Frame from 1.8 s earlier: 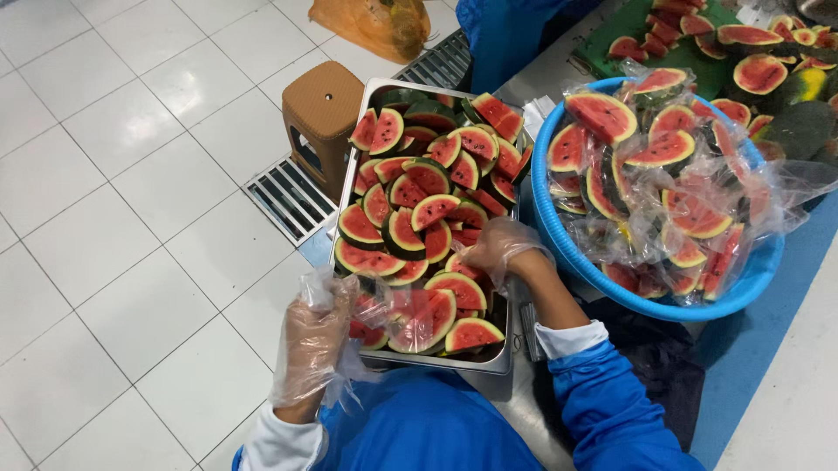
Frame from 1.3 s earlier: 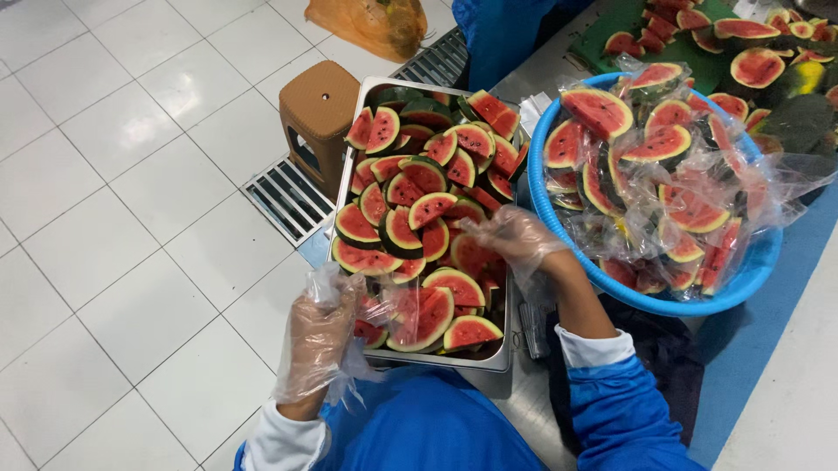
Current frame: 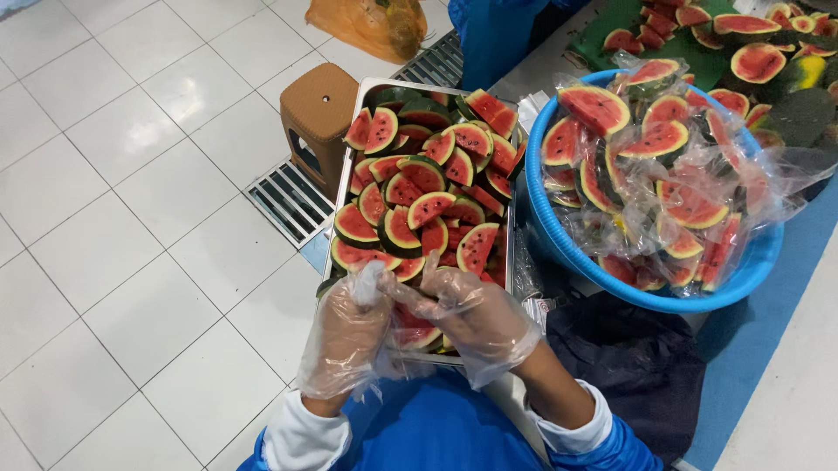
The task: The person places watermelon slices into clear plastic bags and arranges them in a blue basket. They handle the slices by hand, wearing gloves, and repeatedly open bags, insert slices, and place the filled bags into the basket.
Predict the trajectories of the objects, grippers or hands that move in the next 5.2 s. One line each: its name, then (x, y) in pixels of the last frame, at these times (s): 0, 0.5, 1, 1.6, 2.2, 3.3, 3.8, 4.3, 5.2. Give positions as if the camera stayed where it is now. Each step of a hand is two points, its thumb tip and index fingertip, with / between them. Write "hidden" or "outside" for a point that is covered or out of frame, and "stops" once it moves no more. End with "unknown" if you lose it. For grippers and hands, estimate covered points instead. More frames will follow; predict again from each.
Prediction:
bunch of clear plastic bags: (372, 314) (383, 324) (382, 326) (379, 323) (385, 343) (373, 327) (396, 317) (391, 318) (399, 341)
clear plastic bag: (409, 324) (414, 325) (414, 327) (411, 325) (423, 338) (721, 132) (703, 133) stops
long watermelon slice: (412, 318) (417, 322) (414, 331) (411, 332) (420, 340) (688, 134) (677, 136) stops
left hand: (385, 276)/(394, 290) (398, 289)/(402, 293) (399, 305)/(401, 293) (406, 293)/(409, 301) (410, 305)/(414, 310) (365, 253)/(370, 275) (390, 259)/(387, 252) (393, 283)/(398, 258) (417, 303)/(416, 274)
right hand: (420, 311)/(407, 291) (417, 307)/(412, 296) (424, 319)/(414, 311) (410, 321)/(406, 290) (433, 351)/(417, 300) (751, 163)/(763, 167) (467, 315)/(456, 294) (423, 317)/(411, 311) (431, 260)/(434, 254)

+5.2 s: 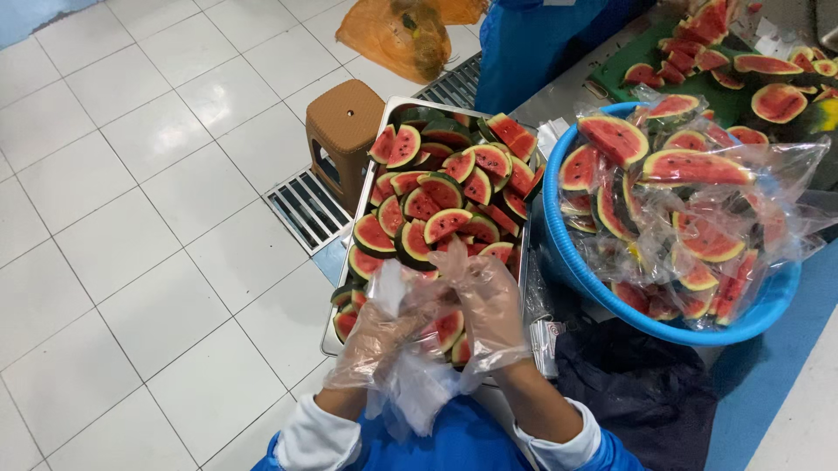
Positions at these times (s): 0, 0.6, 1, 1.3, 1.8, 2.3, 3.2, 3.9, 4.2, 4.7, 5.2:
bunch of clear plastic bags: (409, 353) (406, 351) (377, 337) (384, 333) (385, 337) (384, 333) (381, 347) (388, 320) (322, 300) (336, 300) (354, 303)
clear plastic bag: (439, 307) (439, 308) (493, 296) (470, 318) (452, 313) (449, 331) (452, 332) (434, 324) (383, 292) (386, 287) (399, 285)
watermelon slice: (441, 337) (441, 337) (441, 337) (441, 337) (441, 337) (441, 337) (441, 337) (441, 337) (441, 337) (437, 340) (484, 293)
left hand: (429, 317)/(429, 287) (430, 317)/(421, 302) (400, 284)/(395, 284) (416, 269)/(418, 263) (421, 282)/(412, 267) (419, 299)/(420, 288) (415, 297)/(411, 271) (402, 327)/(395, 294) (350, 270)/(347, 266) (357, 270)/(356, 262) (378, 267)/(378, 272)
right hand: (446, 276)/(449, 269) (445, 276)/(446, 279) (484, 259)/(484, 254) (469, 282)/(466, 274) (444, 278)/(446, 252) (441, 296)/(433, 274) (466, 272)/(473, 252) (447, 303)/(458, 286) (439, 312)/(462, 299) (456, 317)/(458, 306) (507, 298)/(519, 282)

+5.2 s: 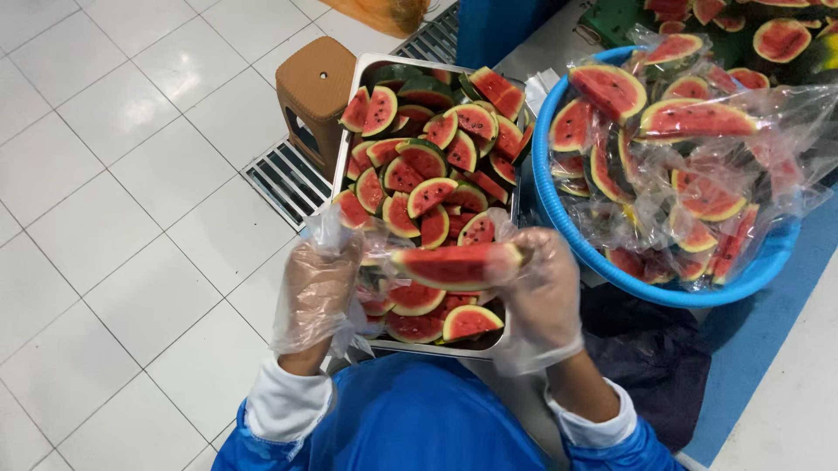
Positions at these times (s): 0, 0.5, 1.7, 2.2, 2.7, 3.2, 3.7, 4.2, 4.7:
bunch of clear plastic bags: (335, 281) (386, 283) (433, 305) (430, 303) (439, 324) (382, 327) (374, 316) stops
clear plastic bag: (382, 259) (430, 268) (426, 267) (431, 275) (426, 287) (645, 189) (731, 177) (733, 178) (752, 181)
watermelon slice: (456, 266) (444, 260) (427, 266) (420, 277) (414, 291) (624, 169) (716, 183) (726, 178) (762, 180)
clear plastic bag: hidden hidden hidden hidden hidden (454, 320) (443, 298) (435, 289) (414, 290)
left hand: (358, 242)/(359, 247) (409, 259)/(410, 274) (417, 317)/(431, 295) (437, 311)/(444, 298) (447, 338)/(461, 313) (411, 273)/(410, 249) (394, 253)/(396, 252) (382, 244)/(383, 254) (395, 254)/(395, 254)
right hand: (494, 265)/(508, 247) (433, 265)/(448, 257) (456, 264)/(457, 248) (455, 289)/(450, 274) (436, 310)/(444, 281) (644, 219)/(651, 212) (726, 182)/(742, 153) (704, 190)/(715, 172) (417, 327)/(416, 267)

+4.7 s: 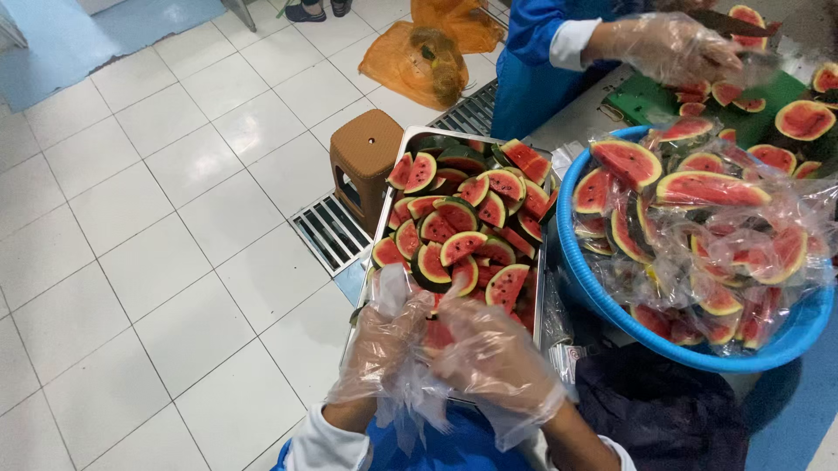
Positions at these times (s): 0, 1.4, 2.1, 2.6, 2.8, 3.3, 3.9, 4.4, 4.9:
bunch of clear plastic bags: (403, 353) (370, 329) (368, 343) (378, 347) (400, 359) (406, 370) (351, 330) (356, 337) (363, 335)
clear plastic bag: (443, 334) (440, 323) (447, 333) (435, 313) (431, 340) (441, 341) (389, 287) (394, 292) (400, 281)
watermelon slice with dark rind: (431, 266) (431, 266) (431, 266) (431, 266) (431, 266) (431, 266) (437, 261) (433, 262) (472, 260)
left hand: (427, 298)/(426, 298) (408, 305)/(411, 296) (406, 318)/(415, 307) (410, 317)/(416, 295) (423, 326)/(433, 313) (444, 363)/(442, 327) (359, 305)/(354, 302) (364, 309)/(362, 301) (379, 298)/(378, 283)
right hand: (444, 370)/(447, 311) (487, 317)/(481, 320) (488, 315)/(482, 318) (491, 310)/(495, 303) (440, 365)/(441, 349) (457, 341)/(459, 338) (441, 275)/(443, 246) (419, 265)/(438, 261) (461, 247)/(471, 242)

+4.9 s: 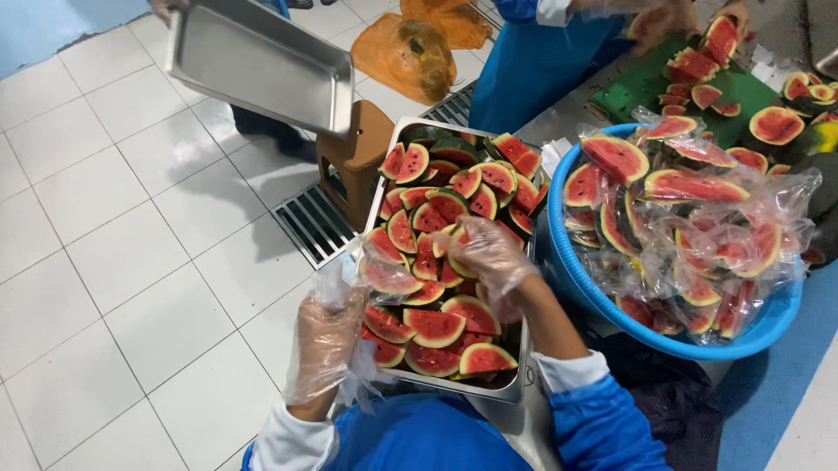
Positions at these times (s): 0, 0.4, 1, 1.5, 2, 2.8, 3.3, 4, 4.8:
bunch of clear plastic bags: (350, 327) (358, 323) (381, 337) (374, 337) (389, 339) (369, 341) (371, 342) (367, 348) (371, 349)
clear plastic bag: (386, 272) (395, 270) (414, 298) (416, 311) (421, 327) (426, 284) (426, 269) (446, 274) (687, 286)
watermelon slice with dark rind: (458, 251) (465, 262) (435, 269) (423, 299) (421, 327) (419, 291) (418, 271) (438, 275) (673, 291)
left hand: (365, 289)/(365, 275) (376, 285)/(378, 273) (415, 304)/(419, 290) (397, 297)/(402, 289) (415, 301)/(419, 314) (383, 274)/(382, 285) (360, 274)/(373, 276) (361, 280)/(367, 288) (359, 290)/(367, 301)
right hand: (447, 238)/(457, 234) (468, 269)/(454, 246) (448, 264)/(462, 238) (416, 311)/(419, 280) (411, 353)/(403, 301) (457, 284)/(454, 276) (450, 291)/(421, 233) (442, 241)/(455, 242) (728, 265)/(727, 256)

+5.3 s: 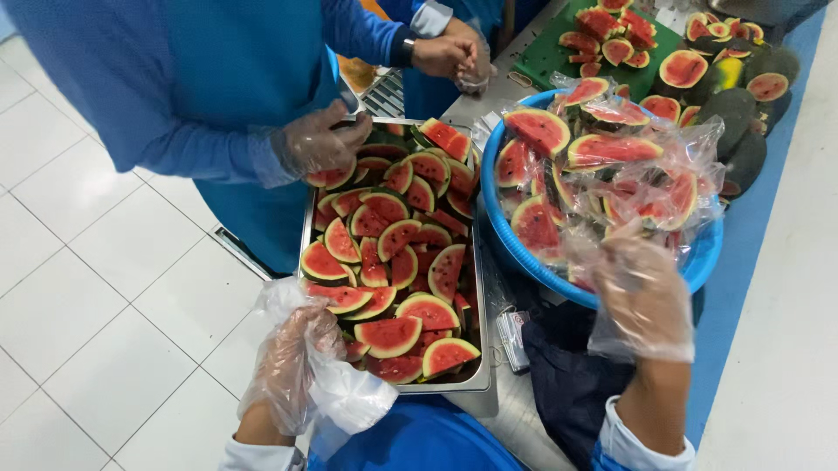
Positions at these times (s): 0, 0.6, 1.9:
bunch of clear plastic bags: (334, 366) (352, 361) (356, 355)
left hand: (308, 306)/(325, 306) (334, 310)/(344, 312) (365, 328)/(358, 307)
right hand: (598, 264)/(612, 251) (368, 363)/(371, 346) (359, 338)/(360, 318)

